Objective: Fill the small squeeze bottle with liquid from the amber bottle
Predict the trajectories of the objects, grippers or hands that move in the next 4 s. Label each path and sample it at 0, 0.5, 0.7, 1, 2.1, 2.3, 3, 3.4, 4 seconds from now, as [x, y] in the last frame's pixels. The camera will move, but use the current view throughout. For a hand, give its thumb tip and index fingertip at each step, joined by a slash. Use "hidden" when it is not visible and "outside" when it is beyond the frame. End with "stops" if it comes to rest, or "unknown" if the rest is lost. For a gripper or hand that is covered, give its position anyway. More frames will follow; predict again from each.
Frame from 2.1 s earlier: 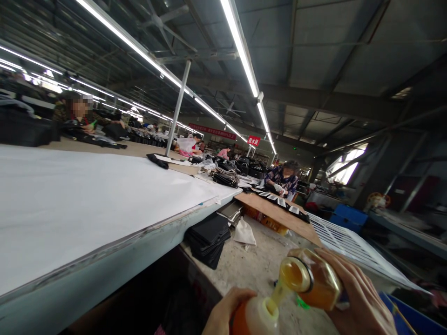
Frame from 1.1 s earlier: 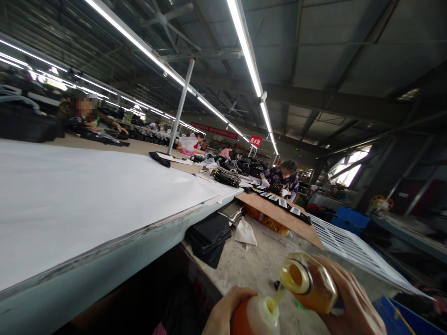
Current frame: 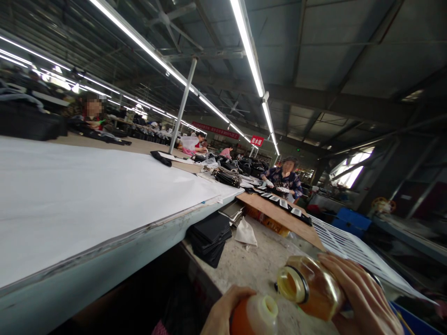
small translucent squeeze bottle: [254, 316] [252, 315] [252, 315] [252, 316] [253, 316] [253, 316] [252, 314] [251, 314] [246, 309]
amber bottle with dark label: [314, 288] [314, 286] [314, 285] [314, 284] [314, 286] [312, 287] [303, 289] [303, 290] hidden
left hand: outside/[256, 300] outside/[255, 297] outside/[255, 297] outside/[254, 297] outside/[255, 299] outside/[254, 298] outside/[254, 298] outside/[253, 295] outside/[248, 289]
right hand: [329, 291]/[321, 264] [329, 289]/[321, 262] [330, 285]/[322, 258] [329, 283]/[321, 257] [328, 290]/[321, 262] [321, 290]/[319, 264] [298, 291]/[301, 267] [299, 290]/[303, 268] unknown

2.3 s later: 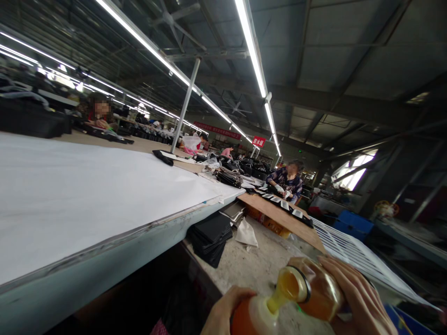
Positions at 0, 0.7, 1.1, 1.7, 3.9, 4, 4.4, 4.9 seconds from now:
small translucent squeeze bottle: [254, 317] [253, 316] [253, 315] [248, 311] [191, 186] [189, 186] [177, 196] [176, 199]
amber bottle with dark label: [314, 289] [305, 292] [305, 292] hidden hidden hidden [248, 267] [249, 265]
left hand: outside/[256, 299] outside/[255, 299] outside/[254, 297] outside/[249, 290] [197, 187]/[193, 179] [195, 186]/[191, 179] [184, 196]/[178, 190] [184, 198]/[164, 186]
right hand: [324, 293]/[322, 266] [300, 294]/[304, 270] [301, 293]/[306, 270] unknown

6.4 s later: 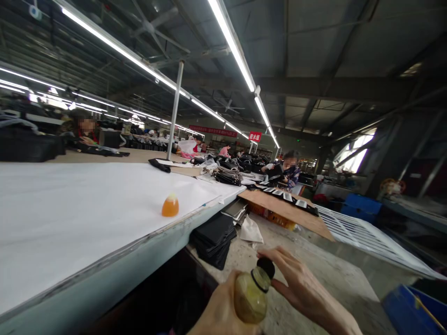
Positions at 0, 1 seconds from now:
amber bottle with dark label: [252, 276] [246, 318]
black bottle cap: [265, 268] [223, 309]
right hand: [274, 277]/[260, 255] [262, 327]/[234, 293]

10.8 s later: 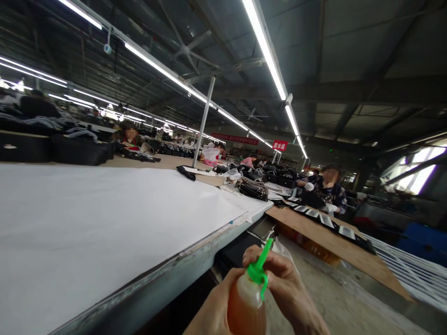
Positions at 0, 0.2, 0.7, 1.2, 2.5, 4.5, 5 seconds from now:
small translucent squeeze bottle: [247, 307] [248, 309] [247, 317] [238, 302] [234, 297] [206, 291] [199, 283]
green nozzle cap: [258, 268] [257, 271] [259, 288] [250, 269] [241, 257] [220, 254] [224, 267]
left hand: outside/[257, 278] outside/[259, 281] [262, 322]/[265, 304] [247, 305]/[259, 287] [212, 258]/[251, 298] [191, 279]/[214, 272] unknown
right hand: [264, 277]/[249, 265] [262, 279]/[245, 269] [267, 296]/[251, 288] [274, 333]/[241, 267] [250, 265]/[227, 264] [234, 267]/[221, 235] [228, 282]/[211, 273]

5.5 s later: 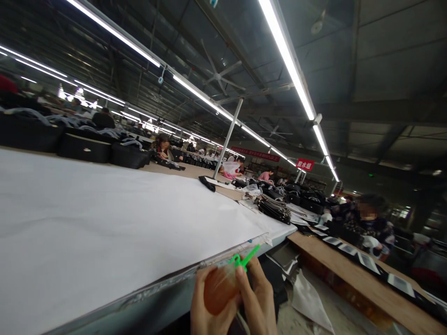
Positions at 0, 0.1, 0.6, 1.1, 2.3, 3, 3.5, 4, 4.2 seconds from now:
small translucent squeeze bottle: [221, 288] [223, 295] [241, 315] [223, 297] [238, 318] [229, 303] [235, 305] outside [255, 319]
green nozzle cap: [243, 262] [240, 260] [256, 277] [246, 267] [256, 284] [249, 272] [246, 268] [262, 293] [262, 298]
left hand: [237, 295]/[213, 269] [226, 283]/[224, 272] [224, 284]/[259, 306] [238, 298]/[212, 276] [230, 295]/[243, 296] [240, 298]/[220, 282] [237, 288]/[233, 270] [271, 318]/[254, 295] [270, 324]/[256, 302]
right hand: [237, 269]/[231, 263] [251, 277]/[244, 247] [262, 297]/[244, 277] [238, 270]/[236, 271] [261, 290]/[245, 284] [245, 272]/[237, 276] [244, 268]/[237, 273] [261, 295]/[247, 296] [266, 304]/[254, 283]

